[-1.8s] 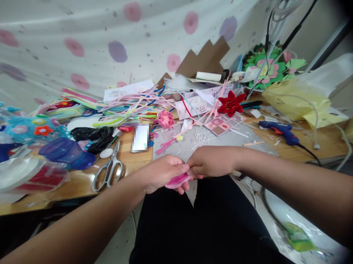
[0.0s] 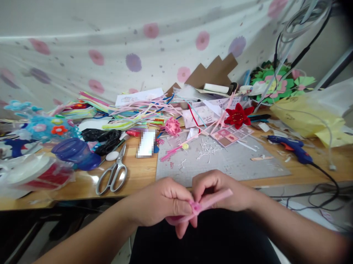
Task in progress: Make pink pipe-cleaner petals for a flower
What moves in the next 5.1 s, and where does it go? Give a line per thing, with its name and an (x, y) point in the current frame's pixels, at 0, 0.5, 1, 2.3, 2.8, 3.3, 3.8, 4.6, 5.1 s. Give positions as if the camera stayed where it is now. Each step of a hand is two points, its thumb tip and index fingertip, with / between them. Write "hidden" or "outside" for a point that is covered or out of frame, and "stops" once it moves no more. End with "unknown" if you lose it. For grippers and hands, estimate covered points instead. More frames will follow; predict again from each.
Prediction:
pink pipe-cleaner petal: (185, 216) (176, 198) (171, 206) (199, 210) (184, 193) (183, 185) (184, 195) (181, 185) (182, 203)
left hand: (199, 209)/(198, 234) (182, 188)/(179, 204) (184, 189)/(187, 207) (196, 210)/(190, 233) (177, 195)/(180, 198) (178, 192)/(179, 198) (184, 193)/(182, 214) (182, 178)/(188, 193) (189, 186)/(193, 207)
right hand: (196, 210)/(196, 209) (183, 186)/(183, 188) (195, 194)/(184, 199) (179, 175)/(183, 177) (181, 192)/(180, 193) (187, 197)/(184, 190) (188, 192)/(191, 202) (203, 179)/(196, 171) (192, 190)/(193, 190)

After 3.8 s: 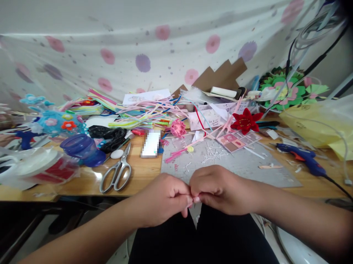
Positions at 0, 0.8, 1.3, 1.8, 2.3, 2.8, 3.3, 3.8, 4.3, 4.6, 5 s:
pink pipe-cleaner petal: (192, 200) (189, 189) (192, 208) (191, 196) (191, 186) (194, 215) (200, 183) (194, 176) (203, 180) (205, 187) (201, 181)
left hand: (192, 198)/(189, 220) (191, 182)/(196, 199) (199, 192)/(203, 214) (221, 233)/(216, 239) (195, 184)/(198, 185) (206, 201)/(203, 214) (190, 181)/(186, 187) (196, 184)/(197, 197) (198, 184)/(200, 203) (200, 190)/(200, 209) (196, 186)/(199, 203)
right hand: (197, 197)/(200, 208) (213, 185)/(206, 176) (203, 196)/(204, 196) (221, 236)/(218, 235) (198, 180)/(200, 185) (210, 201)/(206, 202) (222, 198)/(211, 197) (212, 193)/(206, 184) (198, 181)/(199, 192) (203, 174)/(201, 197) (202, 185)/(209, 193)

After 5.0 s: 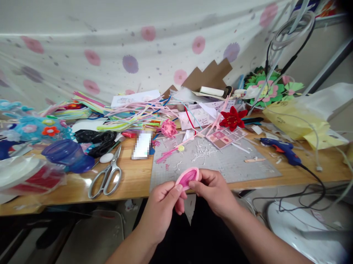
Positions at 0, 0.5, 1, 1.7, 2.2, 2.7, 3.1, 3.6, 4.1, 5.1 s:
pink pipe-cleaner petal: (188, 179) (195, 183) (192, 189) (195, 197) (189, 205) (196, 204) (194, 205) (186, 191) (187, 191) (180, 188)
left hand: (182, 184)/(186, 200) (189, 192)/(190, 210) (190, 198)/(189, 215) (195, 212)/(201, 215) (190, 213)/(199, 224) (192, 222)/(201, 230) (190, 227)/(201, 236) (182, 192)/(181, 203) (184, 184)/(180, 201) (179, 184)/(181, 192)
right hand: (188, 182)/(195, 190) (183, 180)/(191, 198) (187, 179)/(189, 200) (195, 174)/(192, 200) (189, 184)/(196, 206) (198, 185)/(198, 205) (202, 182)/(202, 200) (191, 184)/(194, 192) (189, 186)/(191, 192) (189, 185)/(191, 191)

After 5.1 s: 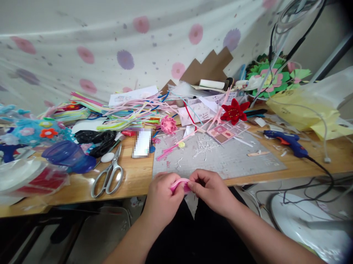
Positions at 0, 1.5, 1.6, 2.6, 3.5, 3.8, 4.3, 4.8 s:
pink pipe-cleaner petal: (181, 186) (190, 216) (189, 217) (180, 195) (182, 197) (176, 189) (178, 209) (184, 210)
left hand: (180, 182)/(181, 190) (204, 198)/(197, 207) (204, 198)/(196, 207) (187, 175)/(182, 181) (187, 181)/(184, 189) (179, 175)/(177, 184) (185, 200)/(183, 198) (191, 205)/(191, 212)
right hand: (189, 183)/(191, 189) (201, 203)/(201, 203) (201, 203)/(200, 203) (187, 197)/(178, 199) (188, 200)/(183, 203) (194, 199)/(187, 194) (190, 204)/(190, 207) (193, 202)/(195, 203)

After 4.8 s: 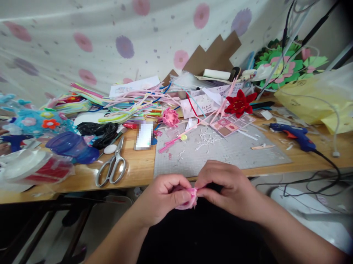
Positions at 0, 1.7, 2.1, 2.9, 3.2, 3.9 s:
pink pipe-cleaner petal: (186, 199) (159, 174) (166, 176) (200, 196) (194, 196) (193, 200)
left hand: (193, 194)/(193, 201) outside/(5, 178) (175, 175)/(177, 172) (206, 189)/(200, 195) (196, 183)/(200, 193) (201, 203)/(199, 210)
right hand: (196, 192)/(197, 193) (171, 168)/(167, 169) (177, 175)/(174, 177) (210, 190)/(206, 187) (206, 187)/(201, 187) (204, 199)/(203, 201)

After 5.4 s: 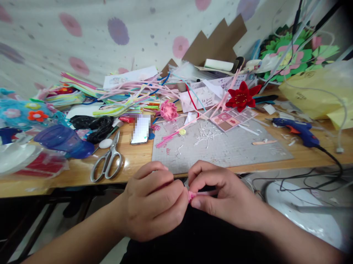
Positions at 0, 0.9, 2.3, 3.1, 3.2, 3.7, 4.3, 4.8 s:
pink pipe-cleaner petal: (191, 196) (179, 190) (180, 191) (182, 198) (181, 193) (178, 180) (194, 211) (181, 179)
left hand: (183, 197)/(185, 201) (187, 191)/(188, 198) (186, 189)/(186, 200) (188, 204)/(183, 208) (185, 195)/(183, 199) (185, 180)/(187, 186) (196, 212)/(202, 220) (187, 178)/(189, 183)
right hand: (190, 201)/(190, 203) (196, 187)/(188, 186) (199, 175)/(200, 184) (196, 185)/(201, 195) (198, 182)/(201, 194) (202, 184)/(197, 185) (201, 208)/(213, 221) (195, 187)/(194, 178)

